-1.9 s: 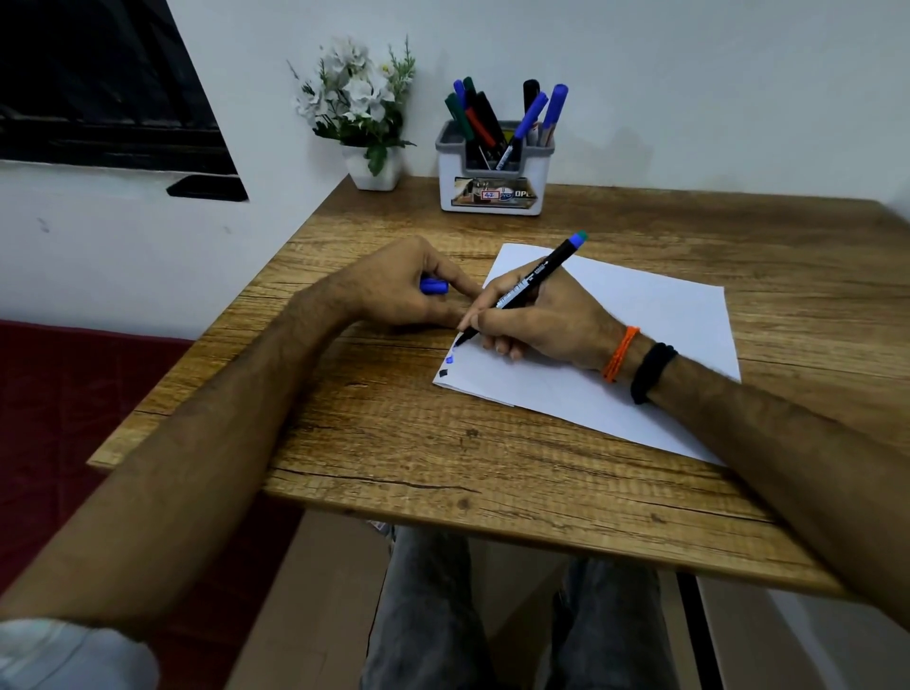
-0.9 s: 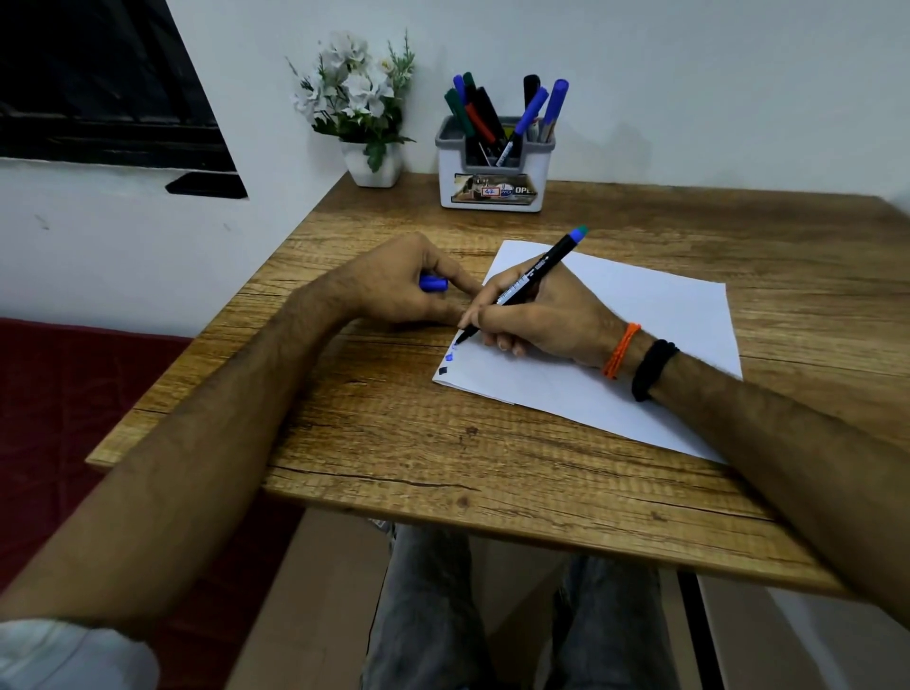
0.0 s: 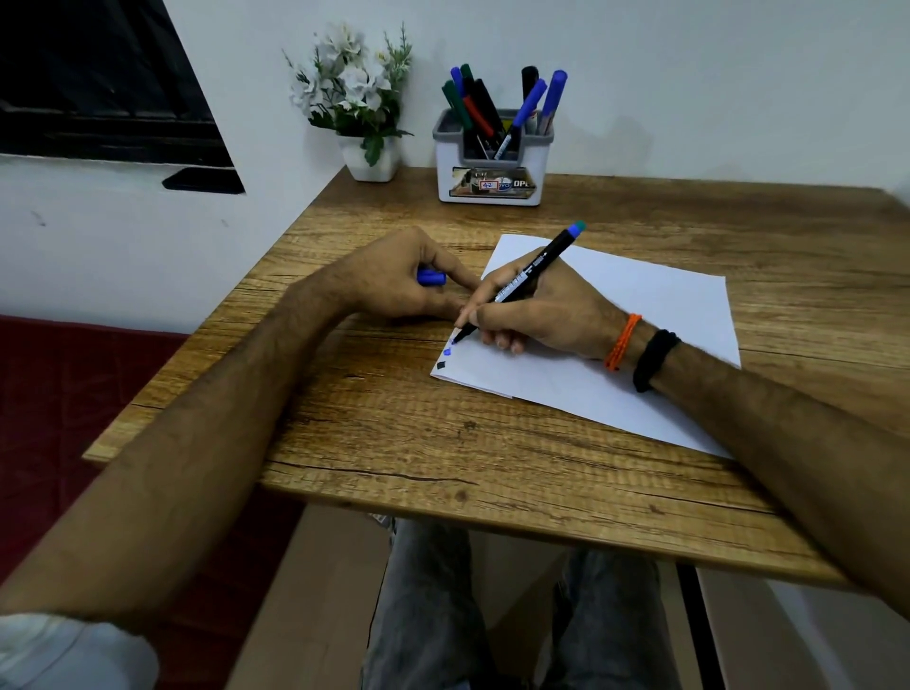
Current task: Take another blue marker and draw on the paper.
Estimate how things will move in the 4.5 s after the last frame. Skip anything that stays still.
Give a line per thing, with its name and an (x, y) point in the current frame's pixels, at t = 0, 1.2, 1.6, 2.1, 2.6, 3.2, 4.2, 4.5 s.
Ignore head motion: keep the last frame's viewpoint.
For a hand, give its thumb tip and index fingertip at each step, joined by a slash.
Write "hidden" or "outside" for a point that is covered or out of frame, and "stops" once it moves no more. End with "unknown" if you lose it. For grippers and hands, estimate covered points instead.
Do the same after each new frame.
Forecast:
blue marker: (520, 280) (525, 276) (524, 278) (524, 280) (543, 257) (566, 224) (507, 244) (515, 255)
blue marker cap: (431, 277) (431, 276) (432, 276) (431, 276) (430, 277) (449, 246) (446, 236) (462, 252)
left hand: (468, 309)/(491, 285) (465, 309)/(489, 283) (472, 311)/(489, 287) (465, 308)/(489, 281) (474, 311)/(486, 293) (466, 248)/(475, 241) (472, 226)/(488, 235) (482, 240)/(488, 253)
right hand: (473, 312)/(463, 320) (477, 308)/(470, 315) (475, 311)/(468, 319) (474, 311)/(465, 319) (482, 277)/(472, 279) (566, 212)/(516, 215) (525, 227)/(524, 247) (529, 236)/(544, 252)

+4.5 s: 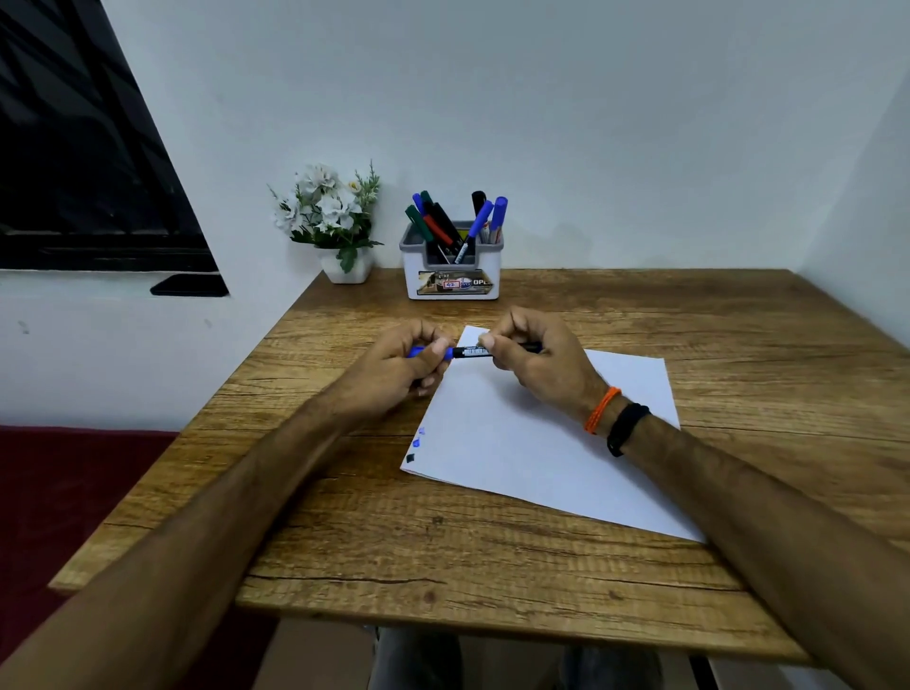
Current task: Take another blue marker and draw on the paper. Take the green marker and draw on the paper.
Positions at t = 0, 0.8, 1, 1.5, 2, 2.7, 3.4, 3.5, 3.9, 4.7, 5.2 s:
blue marker: (473, 351) (431, 317) (414, 271) (393, 176) (404, 221) (401, 224) stops
blue marker cap: (427, 351) (397, 285) (381, 219) (377, 126) (396, 204) (394, 210) stops
green marker: (422, 229) (422, 229) (422, 229) (422, 229) (422, 229) (425, 219) (444, 244) (468, 264) (482, 311) (488, 333) (497, 331)
green marker cap: (415, 218) (415, 218) (415, 218) (415, 218) (415, 218) (420, 213) (399, 236) (417, 264) (432, 317) (436, 350) (417, 352)
left hand: (443, 341)/(450, 352) (414, 297)/(395, 279) (401, 235)/(377, 215) (392, 132)/(375, 116) (400, 210)/(390, 201) (424, 194)/(414, 196) (379, 232)/(382, 228) (397, 268)/(401, 260) (446, 331)/(445, 312) (473, 344)/(474, 353) (471, 370)/(474, 340)
right hand: (484, 336)/(497, 350) (446, 334)/(452, 337) (467, 268)/(473, 291) (473, 273)/(474, 254) (470, 273)/(473, 247) (468, 278)/(471, 246) (435, 232)/(420, 256) (449, 242)/(431, 256) (472, 292)/(470, 309) (467, 330)/(478, 342) (483, 324)/(478, 328)

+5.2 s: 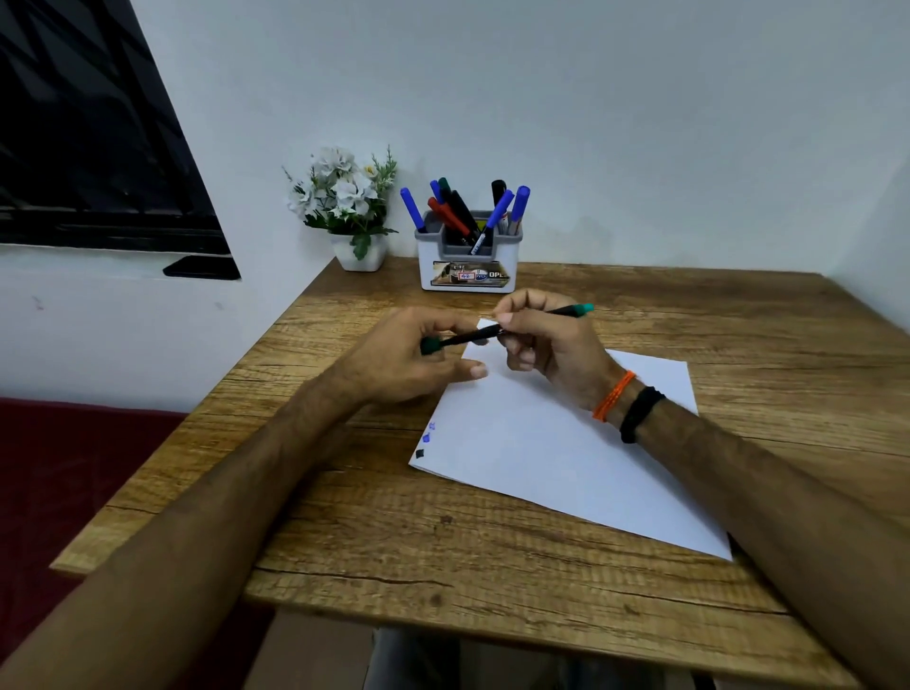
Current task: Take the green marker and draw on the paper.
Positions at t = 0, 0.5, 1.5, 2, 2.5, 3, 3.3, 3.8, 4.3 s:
green marker: (515, 326) (511, 348) (497, 361) (497, 361) (498, 361) (498, 359) (499, 358) (507, 349) (534, 318)
green marker cap: (431, 344) (411, 357) (408, 360) (408, 361) (408, 361) (408, 361) (407, 361) (408, 362) (408, 325)
left hand: (485, 365)/(490, 334) (458, 390)/(468, 367) (443, 395)/(461, 365) (443, 394)/(460, 366) (444, 395)/(463, 366) (446, 396)/(469, 363) (445, 397)/(468, 365) (447, 401)/(468, 371) (429, 342)/(439, 331)
right hand: (501, 318)/(495, 322) (470, 365)/(447, 369) (452, 390)/(446, 398) (451, 391)/(445, 399) (453, 392)/(447, 400) (453, 392)/(447, 401) (454, 391)/(448, 399) (456, 376)/(450, 387) (482, 316)/(481, 325)

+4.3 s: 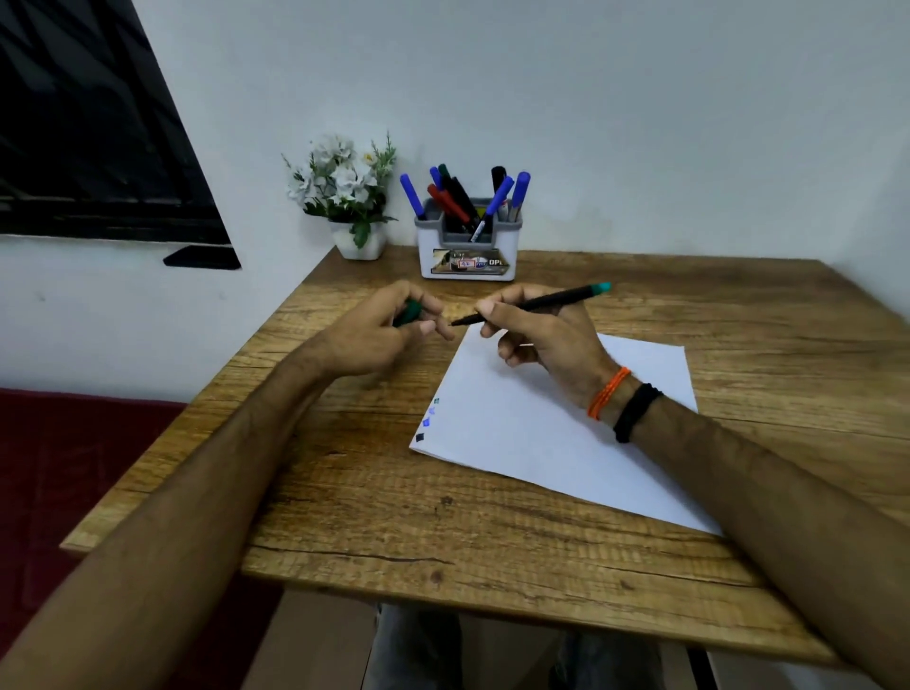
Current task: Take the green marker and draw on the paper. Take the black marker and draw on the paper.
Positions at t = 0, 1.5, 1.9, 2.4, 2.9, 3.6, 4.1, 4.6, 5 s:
green marker: (533, 303) (482, 323) (481, 317) (470, 305) (440, 166) (426, 185) (416, 185) stops
green marker cap: (408, 312) (440, 321) (445, 317) (437, 300) (429, 148) (423, 164) (412, 175) stops
black marker: (465, 201) (465, 201) (465, 201) (465, 201) (465, 201) (465, 201) (465, 201) (458, 187) (466, 163)
black marker cap: (456, 188) (456, 188) (456, 188) (456, 188) (456, 188) (456, 188) (456, 188) (456, 176) (439, 114)
left hand: (429, 328)/(439, 317) (442, 282)/(453, 297) (447, 277)/(447, 280) (426, 256)/(429, 258) (436, 298)/(416, 289) stops
right hand: (481, 302)/(481, 311) (484, 305)/(500, 329) (488, 301)/(506, 323) (452, 311)/(454, 279) (453, 186)/(437, 119) (427, 173)/(421, 143) (451, 187)/(458, 170) (451, 180)/(459, 168) (438, 119)/(438, 107)

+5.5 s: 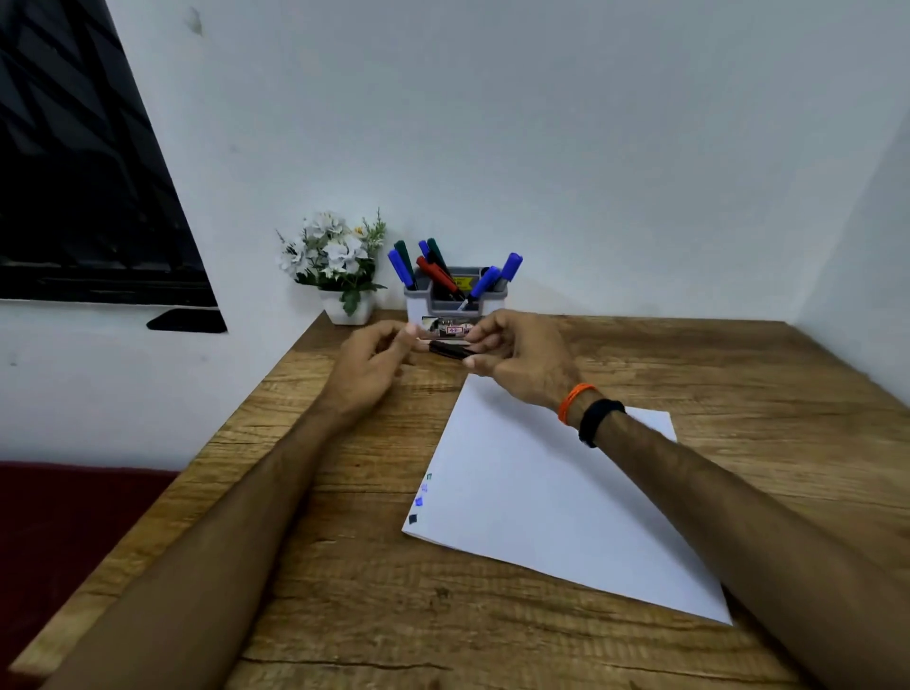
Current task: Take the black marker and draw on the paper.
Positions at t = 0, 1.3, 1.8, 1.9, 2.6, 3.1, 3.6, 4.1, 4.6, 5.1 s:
black marker: (466, 353) (496, 357) (500, 366) (501, 364) (505, 381) (496, 414) stops
black marker cap: (445, 349) (444, 377) (449, 383) (450, 382) (413, 393) (416, 401) stops
left hand: (417, 324)/(427, 335) (475, 380)/(474, 385) (478, 381)/(482, 391) (480, 376)/(487, 386) (453, 423)/(465, 395) (449, 435)/(467, 406) stops
right hand: (467, 362)/(470, 341) (476, 359)/(479, 362) (466, 367)/(475, 379) (469, 364)/(482, 380) (481, 379)/(447, 402) (456, 437)/(441, 448) stops

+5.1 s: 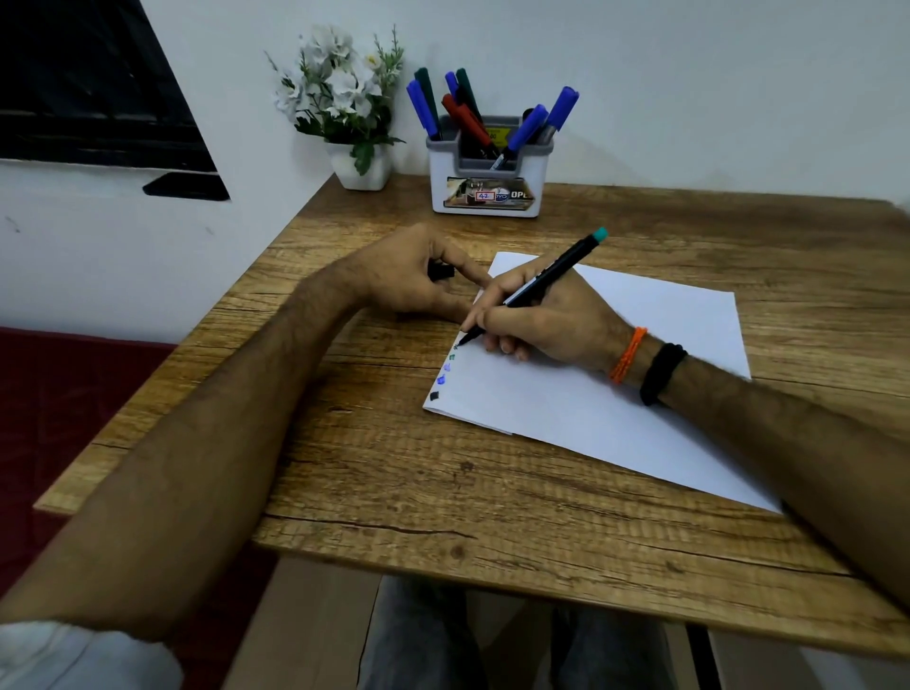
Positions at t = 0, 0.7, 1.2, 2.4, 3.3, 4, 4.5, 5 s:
black marker: (533, 286) (535, 284) (585, 222) (515, 237) (515, 226) (499, 193) (470, 36) (448, 106)
black marker cap: (441, 269) (440, 268) (437, 237) (452, 227) (454, 210) (476, 136) outside (447, 77)
left hand: (475, 311)/(494, 281) (474, 309)/(495, 279) (474, 258)/(472, 230) (485, 229)/(486, 229) (480, 215)/(480, 206) (464, 174)/(439, 167) (452, 246)/(431, 224) (450, 245)/(431, 222)
right hand: (482, 316)/(467, 328) (482, 313)/(470, 323) (521, 221)/(526, 233) (539, 219)/(525, 226) (530, 209)/(545, 231) (473, 197)/(486, 110) (454, 33)/outside (434, 100)/(444, 46)

